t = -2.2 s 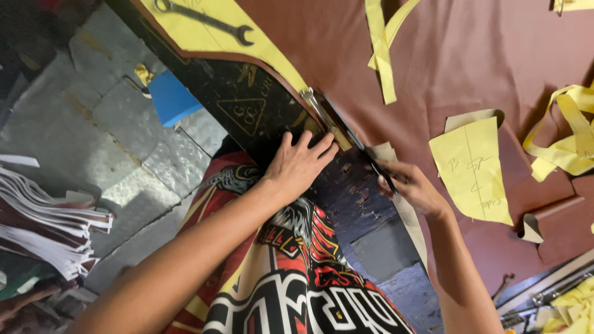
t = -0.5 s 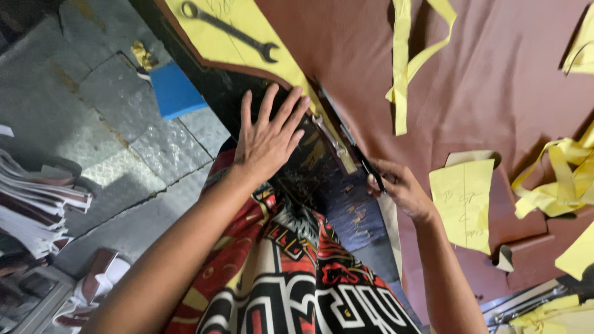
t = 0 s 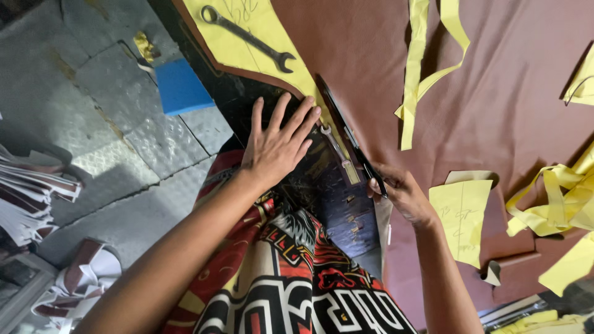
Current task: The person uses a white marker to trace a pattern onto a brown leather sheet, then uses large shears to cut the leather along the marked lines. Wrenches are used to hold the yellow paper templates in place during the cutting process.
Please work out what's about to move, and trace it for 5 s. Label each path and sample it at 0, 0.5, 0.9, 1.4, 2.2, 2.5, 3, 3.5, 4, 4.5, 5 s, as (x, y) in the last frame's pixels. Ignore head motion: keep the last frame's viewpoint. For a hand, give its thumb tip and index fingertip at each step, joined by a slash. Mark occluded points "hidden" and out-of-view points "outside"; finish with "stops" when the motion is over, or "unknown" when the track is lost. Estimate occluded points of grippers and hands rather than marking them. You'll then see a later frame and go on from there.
large black shears: (353, 139) (348, 124) (341, 111) (328, 94) (312, 73) (309, 66) (296, 49) (286, 25) (289, 11) outside outside
left hand: (310, 141)/(316, 106) (308, 140)/(314, 106) (307, 140)/(314, 107) (299, 136)/(312, 105) (293, 141)/(300, 119) (289, 139)/(301, 113) (288, 142)/(305, 110) (288, 143)/(303, 111) (288, 140)/(305, 103) (231, 5)/(244, 3) outside
right hand: (369, 182)/(362, 167) (367, 168)/(359, 157) (361, 156)/(354, 151) (347, 139)/(338, 131) (325, 119)/(319, 108) (322, 116)/(316, 105) (306, 99)/(299, 104) (298, 82)/(291, 76) (300, 62)/(297, 66) (293, 33)/(291, 44) (286, 6)/(287, 28)

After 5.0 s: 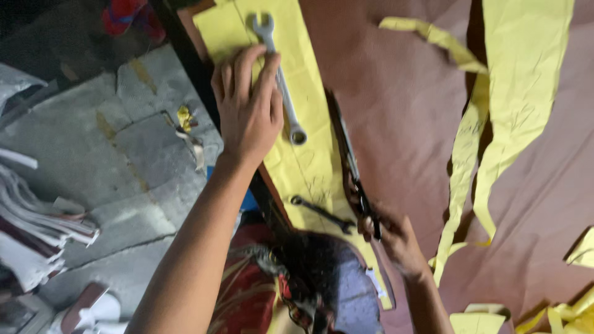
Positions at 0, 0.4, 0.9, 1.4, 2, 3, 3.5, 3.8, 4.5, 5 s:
large black shears: (354, 169) (350, 154) (345, 140) (342, 117) (333, 88) (390, 189) (384, 240) (399, 278) (460, 324) (458, 330)
large silver wrench: (281, 83) (281, 83) (281, 83) (281, 83) (281, 83) (281, 83) (281, 83) (281, 83) (267, 65) (416, 241)
left hand: (270, 85)/(275, 54) (271, 81)/(277, 47) (280, 82)/(293, 47) (275, 85)/(286, 42) (275, 93)/(282, 45) (266, 64)/(271, 23) outside outside (296, 132)/(309, 126) (446, 292)/(450, 296)
right hand: (365, 218)/(358, 216) (359, 201)/(347, 194) (355, 186)/(346, 171) (350, 165)/(339, 152) (343, 137)/(335, 121) (388, 231)/(380, 214) (385, 273)/(378, 260) (399, 319)/(389, 301) outside outside

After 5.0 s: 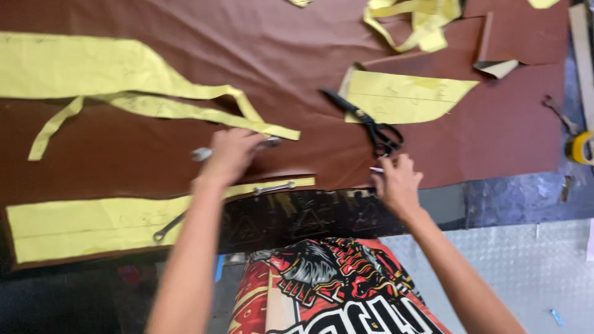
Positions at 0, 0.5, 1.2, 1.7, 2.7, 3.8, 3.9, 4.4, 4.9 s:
large silver wrench: (237, 148) (293, 121) stops
dark medium wrench: (170, 226) (170, 226) (185, 211) (149, 147) (152, 148) (152, 148) (152, 148) (152, 148) hidden
small silver wrench: (274, 188) (274, 188) (266, 194) (337, 157) hidden (381, 151) stops
long yellow paper template with narrow tail: (130, 223) (130, 223) (130, 223) (130, 223) (460, 184) (589, 91) (591, 97) outside outside
brown leather pattern piece: (125, 252) (125, 252) (125, 252) (125, 252) (412, 193) (502, 158) (502, 158) (498, 149) (530, 118)
small white marker: (376, 170) (362, 178) hidden hidden hidden (489, 192) (491, 193) (463, 203) (501, 190)
left hand: (254, 147)/(265, 141) (241, 169)/(248, 151) (175, 223)/(173, 216) (164, 172)/(166, 158) (468, 129)/(476, 109) (476, 120)/(491, 87) (472, 122)/(490, 88) (457, 191)/(486, 161) (494, 153)/(527, 120)
right hand: (376, 178)/(381, 160) (364, 183)/(358, 174) (286, 198)/(280, 188) (344, 170)/(348, 157) (366, 215)/(360, 204) (488, 184)/(505, 172) (489, 185)/(507, 176) (469, 207)/(465, 196) (509, 196)/(506, 185)

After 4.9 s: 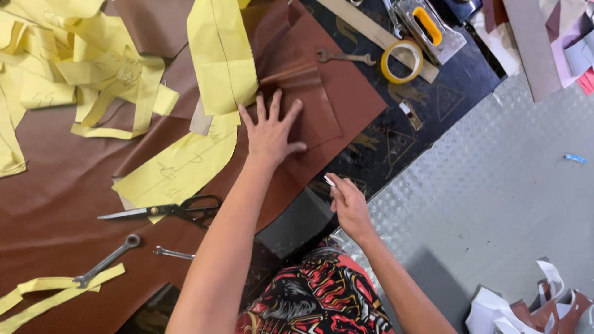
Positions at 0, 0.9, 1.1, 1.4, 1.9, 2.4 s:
brown leather pattern piece: (297, 102) (291, 97) (294, 94) (296, 91) (297, 99) (302, 122)
small white marker: (329, 181) (297, 123) (304, 123) (307, 115) (305, 143) (351, 127)
left hand: (301, 149)/(299, 102) (297, 155)/(300, 100) (298, 156)/(299, 98) (298, 158)/(300, 99) (297, 159)/(298, 101) (315, 199)/(306, 154)
right hand: (332, 188)/(326, 176) (302, 125)/(298, 120) (308, 125)/(305, 120) (310, 117)/(308, 114) (310, 142)/(308, 139) (348, 142)/(342, 130)

